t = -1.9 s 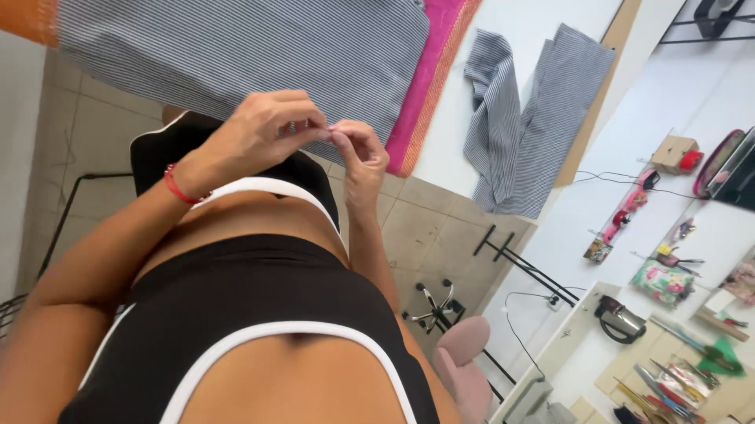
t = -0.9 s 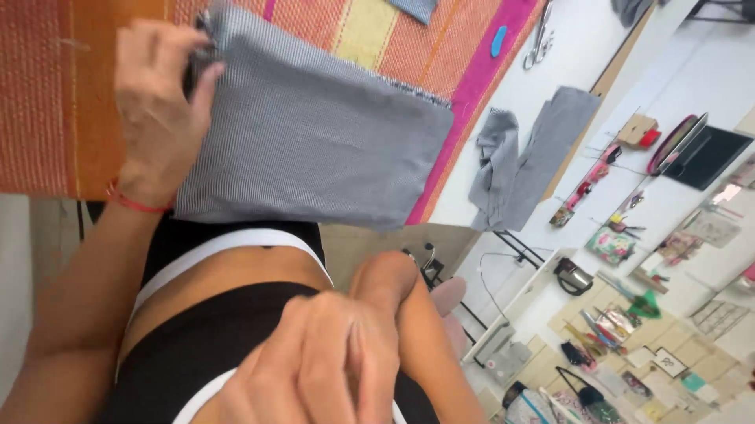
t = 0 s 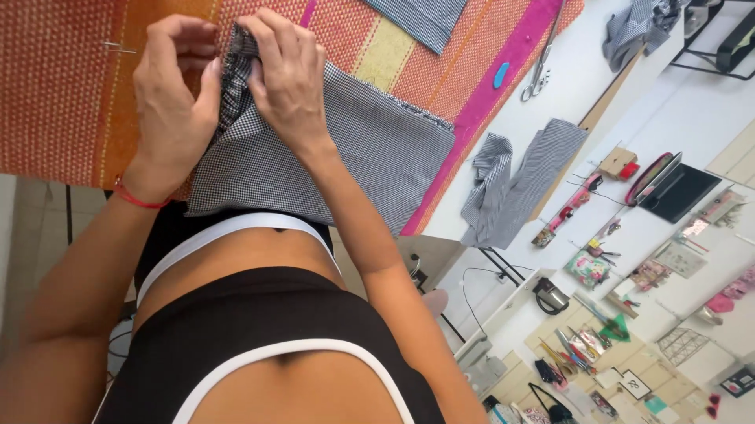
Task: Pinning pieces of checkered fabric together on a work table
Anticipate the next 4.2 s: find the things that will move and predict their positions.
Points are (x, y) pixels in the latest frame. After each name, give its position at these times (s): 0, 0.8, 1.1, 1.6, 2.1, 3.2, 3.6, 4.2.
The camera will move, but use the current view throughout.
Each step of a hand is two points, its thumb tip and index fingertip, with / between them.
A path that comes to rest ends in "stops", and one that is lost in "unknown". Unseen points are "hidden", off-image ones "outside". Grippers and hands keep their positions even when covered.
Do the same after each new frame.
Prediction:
left hand: (216, 58)/(202, 28) (238, 51)/(230, 36) (240, 42)/(244, 46) (248, 33)/(247, 40) (234, 44)/(241, 37) (249, 50)/(239, 39) (243, 45)/(234, 31) (233, 47)/(240, 48)
right hand: (262, 62)/(247, 19) (253, 54)/(256, 22) (263, 49)/(252, 34) (253, 60)/(254, 55) (251, 67)/(247, 59) (250, 45)/(259, 10) (242, 46)/(251, 16) (248, 56)/(255, 42)

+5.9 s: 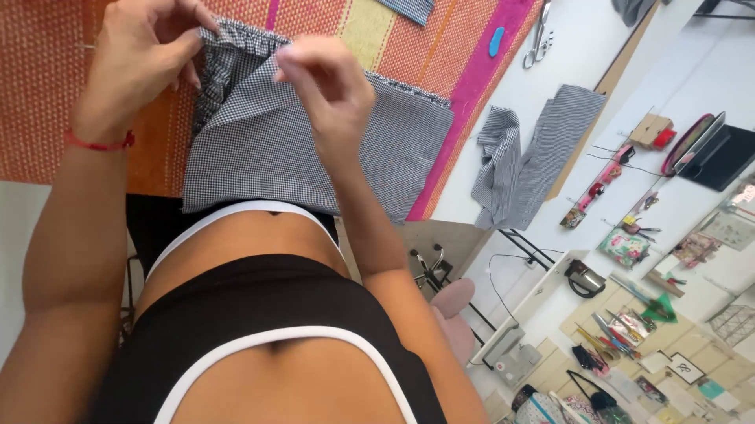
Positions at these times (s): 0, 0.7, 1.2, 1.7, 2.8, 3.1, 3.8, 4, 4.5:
small sewing pin: (278, 53) (215, 35) (219, 36) (218, 31) (215, 33) hidden hidden hidden hidden
left hand: (191, 38)/(215, 34) (203, 30)/(192, 1) (213, 32)/(203, 12) (209, 27)/outside (207, 23)/(201, 22) (195, 10)/(203, 11) (204, 25)/(185, 26) (207, 26)/(188, 19) (209, 23)/(198, 24)
right hand: (285, 71)/(283, 70) (228, 55)/(225, 40) (231, 54)/(229, 44) (223, 45)/(222, 34) (219, 48)/(221, 39) (217, 41)/(218, 34) (223, 68)/(220, 54) (236, 67)/(239, 58) (235, 53)/(240, 32)

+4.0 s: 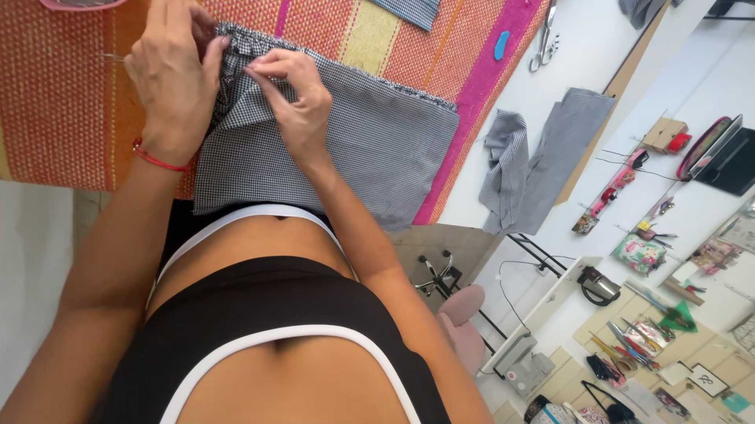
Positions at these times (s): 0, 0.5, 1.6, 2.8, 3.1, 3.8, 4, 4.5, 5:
checkered fabric with gathered edge: (320, 138) (320, 142) (320, 143) (325, 143) (325, 143) (330, 143) (333, 140) (345, 144) (349, 141)
left hand: (224, 39)/(206, 33) (226, 36)/(216, 37) (221, 38)/(210, 38) (227, 43)/(224, 48) (230, 47)/(225, 53) (232, 47)/(210, 39) (231, 45)/(207, 37) (236, 55)/(220, 45) (237, 51)/(213, 40)
right hand: (250, 77)/(253, 69) (249, 64)/(255, 44) (243, 57)/(245, 51) (250, 62)/(248, 64) (245, 62)/(244, 62) (243, 68)/(247, 66) (243, 69)/(246, 66) (249, 66)/(260, 66) (250, 65)/(259, 62)

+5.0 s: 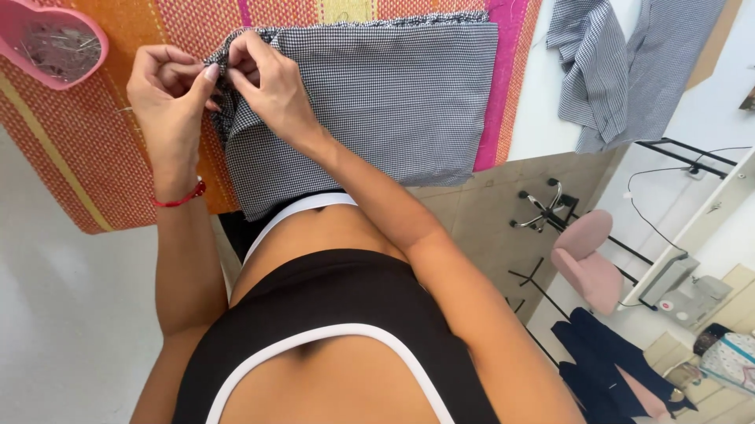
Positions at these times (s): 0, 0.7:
left hand: (213, 65)/(187, 65) (174, 40)/(167, 39)
right hand: (229, 73)/(233, 68) (271, 73)/(262, 61)

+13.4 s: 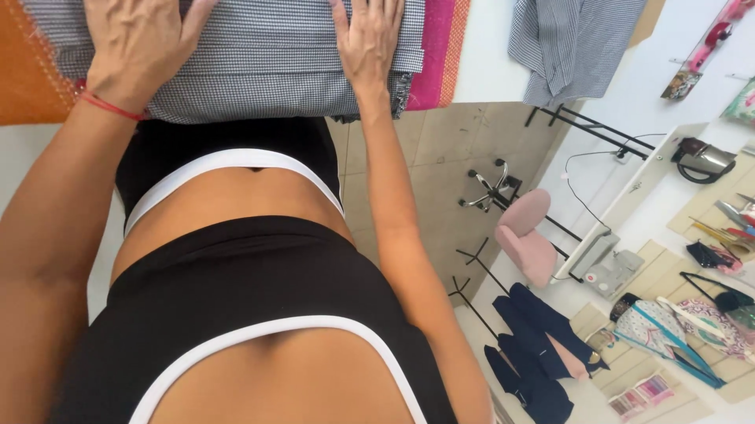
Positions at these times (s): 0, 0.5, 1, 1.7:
checkered fabric with gathered edge: (254, 65) (238, 59) stops
right hand: (333, 2)/outside (424, 79)/(453, 54) (322, 90)/(319, 75) outside

